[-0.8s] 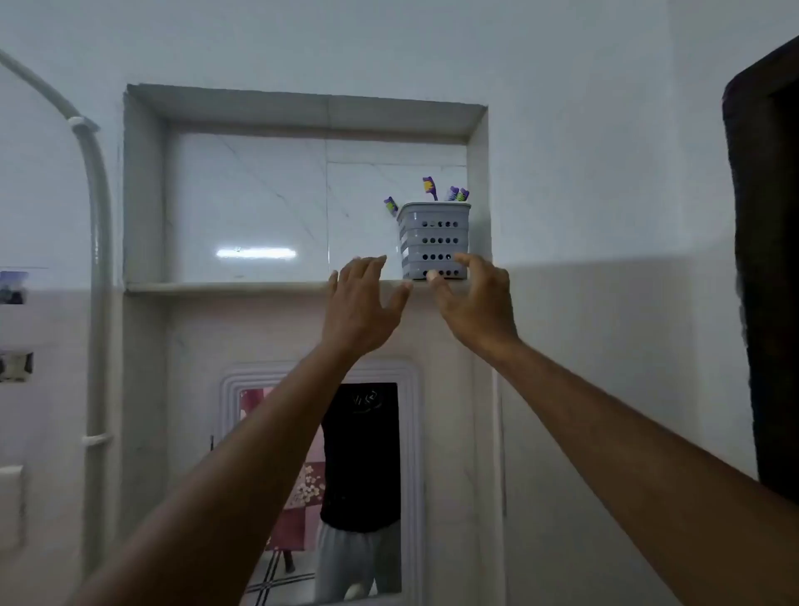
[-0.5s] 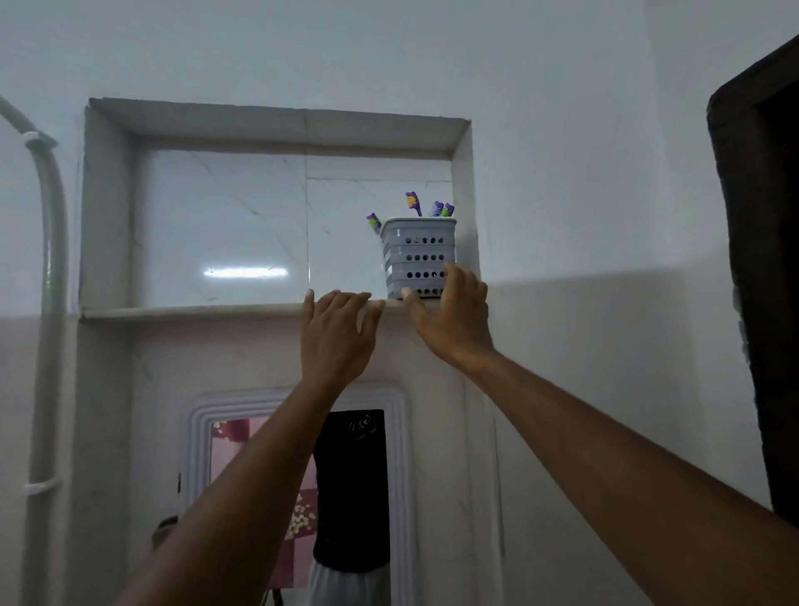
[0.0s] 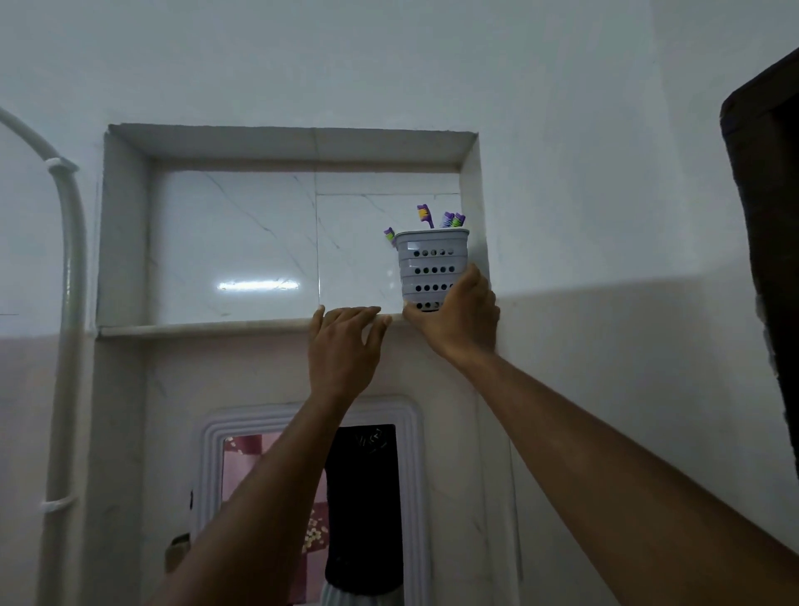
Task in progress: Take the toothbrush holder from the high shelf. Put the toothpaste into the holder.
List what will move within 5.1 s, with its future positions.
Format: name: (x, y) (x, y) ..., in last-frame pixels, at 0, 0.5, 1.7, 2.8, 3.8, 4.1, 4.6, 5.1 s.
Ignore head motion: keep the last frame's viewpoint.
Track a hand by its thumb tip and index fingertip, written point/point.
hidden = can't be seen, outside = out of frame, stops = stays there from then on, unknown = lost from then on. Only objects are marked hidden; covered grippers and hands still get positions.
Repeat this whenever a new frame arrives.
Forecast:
grey perforated toothbrush holder: (433, 269) (434, 264) outside outside outside outside outside outside
left hand: (382, 317)/(375, 310) (383, 317)/(377, 310) outside outside outside outside outside outside
right hand: (404, 306)/(467, 269) (394, 303)/(480, 250) outside outside outside outside outside outside

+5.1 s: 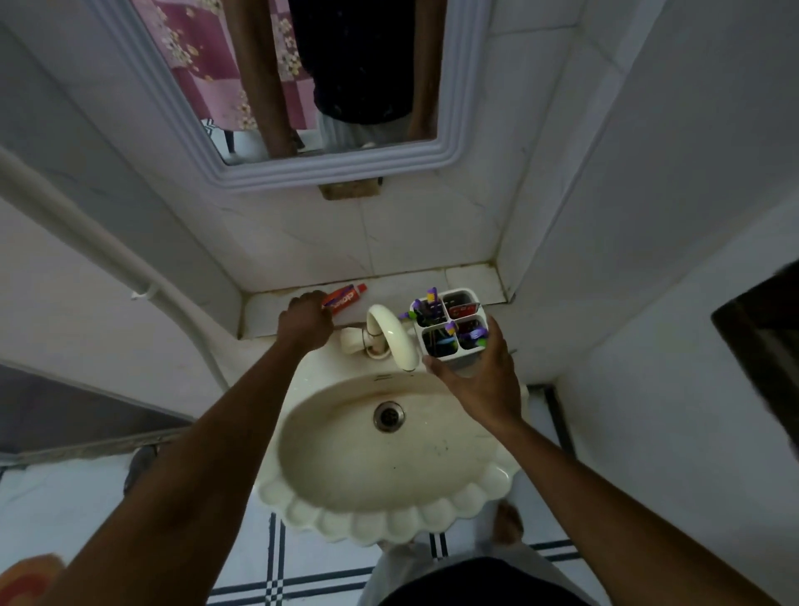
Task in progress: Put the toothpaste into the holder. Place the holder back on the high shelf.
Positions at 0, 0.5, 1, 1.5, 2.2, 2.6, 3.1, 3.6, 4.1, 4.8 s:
grey perforated toothbrush holder: (451, 327) (449, 326) (453, 329) (460, 331) (461, 332) (455, 332) (481, 279) outside hidden hidden
small red toothpaste tube with white cap: (462, 310) (458, 310) (465, 312) (469, 316) (471, 314) (467, 312) (505, 226) hidden hidden hidden
large red-orange toothpaste tube: (338, 300) (343, 303) (383, 275) (439, 327) (455, 347) (443, 335) (469, 238) hidden hidden hidden
left hand: (328, 311)/(325, 301) (349, 310)/(326, 294) (373, 277)/(367, 259) (424, 318)/(427, 300) (455, 326)/(435, 321) (426, 299)/(416, 300) (413, 257)/(392, 230) outside unknown
right hand: (424, 360)/(484, 315) (423, 361)/(483, 315) (423, 362)/(483, 315) (427, 361)/(484, 316) (427, 361)/(487, 316) (421, 368)/(490, 313) (446, 293)/(522, 231) outside unknown

